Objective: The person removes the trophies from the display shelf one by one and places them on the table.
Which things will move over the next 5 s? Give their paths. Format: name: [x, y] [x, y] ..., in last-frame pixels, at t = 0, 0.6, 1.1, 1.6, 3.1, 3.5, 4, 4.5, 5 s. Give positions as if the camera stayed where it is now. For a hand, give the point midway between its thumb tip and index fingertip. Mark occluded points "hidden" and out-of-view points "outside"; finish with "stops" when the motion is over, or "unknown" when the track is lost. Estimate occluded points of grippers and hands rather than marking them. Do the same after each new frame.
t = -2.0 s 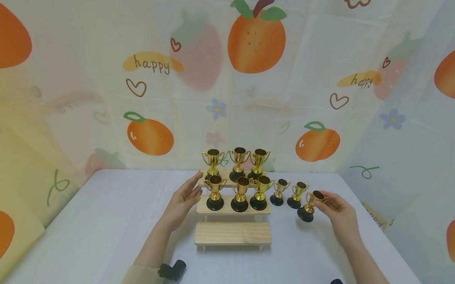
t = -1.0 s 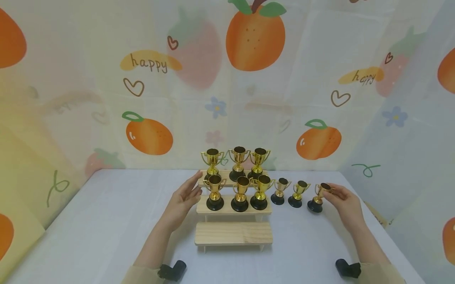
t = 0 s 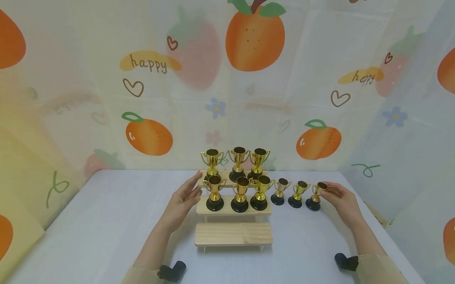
right hand: [316, 187] [315, 188] [315, 188] [317, 187] [303, 174] [284, 177] [266, 180] [259, 180] [259, 181]

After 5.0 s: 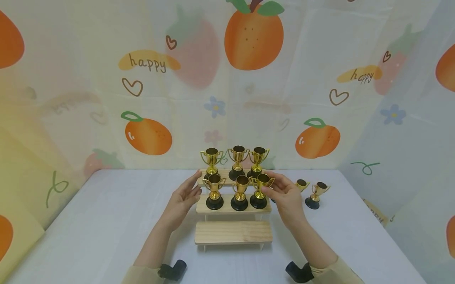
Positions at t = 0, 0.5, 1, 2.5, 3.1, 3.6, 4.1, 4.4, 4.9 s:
small yellow-gold trophy with black base: [261, 191] [261, 191] [261, 191] [269, 193] [276, 193] [283, 191] [287, 194] [287, 196] [286, 198]
right hand: [258, 180] [258, 181] [258, 182] [267, 185] [274, 184] [281, 184] [285, 186] [286, 188] [285, 190]

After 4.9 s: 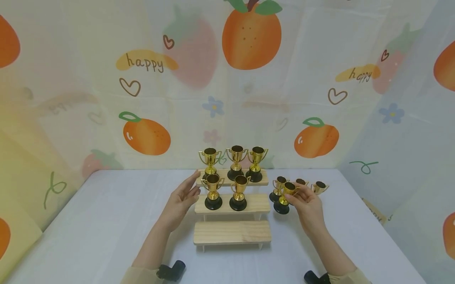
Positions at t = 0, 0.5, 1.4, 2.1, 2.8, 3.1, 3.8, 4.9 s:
right hand: [283, 190] [282, 192] [278, 197] [278, 197] [279, 198] [278, 199] [278, 198] [288, 182]

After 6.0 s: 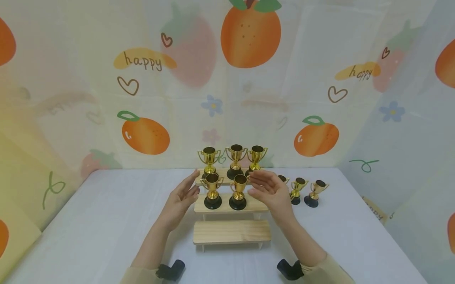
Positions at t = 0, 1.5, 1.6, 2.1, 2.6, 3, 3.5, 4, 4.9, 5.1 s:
small gold trophy with black base: [239, 192] [239, 192] [239, 192] [242, 191] [251, 191] [261, 191] [273, 190] [283, 190] [306, 195] [310, 196]
right hand: [248, 181] [236, 182] [236, 182] [240, 181] [250, 181] [258, 181] [272, 180] [282, 180] [305, 184] [308, 186]

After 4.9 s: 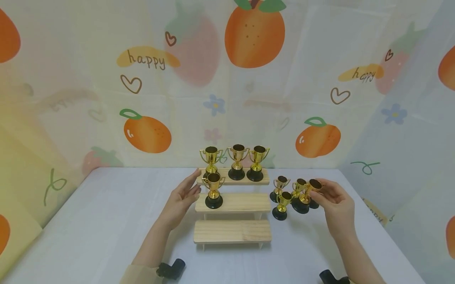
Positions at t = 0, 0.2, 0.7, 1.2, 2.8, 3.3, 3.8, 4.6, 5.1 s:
small gold trophy with black base: [307, 196] [311, 197] [312, 200] [309, 200] [304, 205] stops
right hand: [306, 185] [310, 187] [310, 190] [307, 191] [300, 196] stops

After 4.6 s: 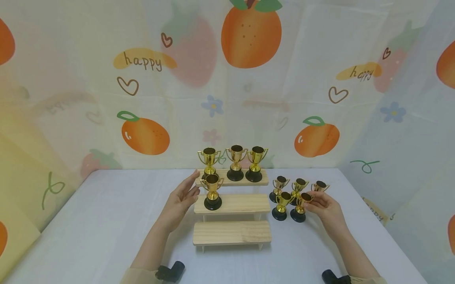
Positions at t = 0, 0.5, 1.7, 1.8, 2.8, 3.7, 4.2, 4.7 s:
right hand: [299, 198] [298, 199] [306, 184] [307, 180] [262, 186] [217, 181] [209, 180] [208, 180]

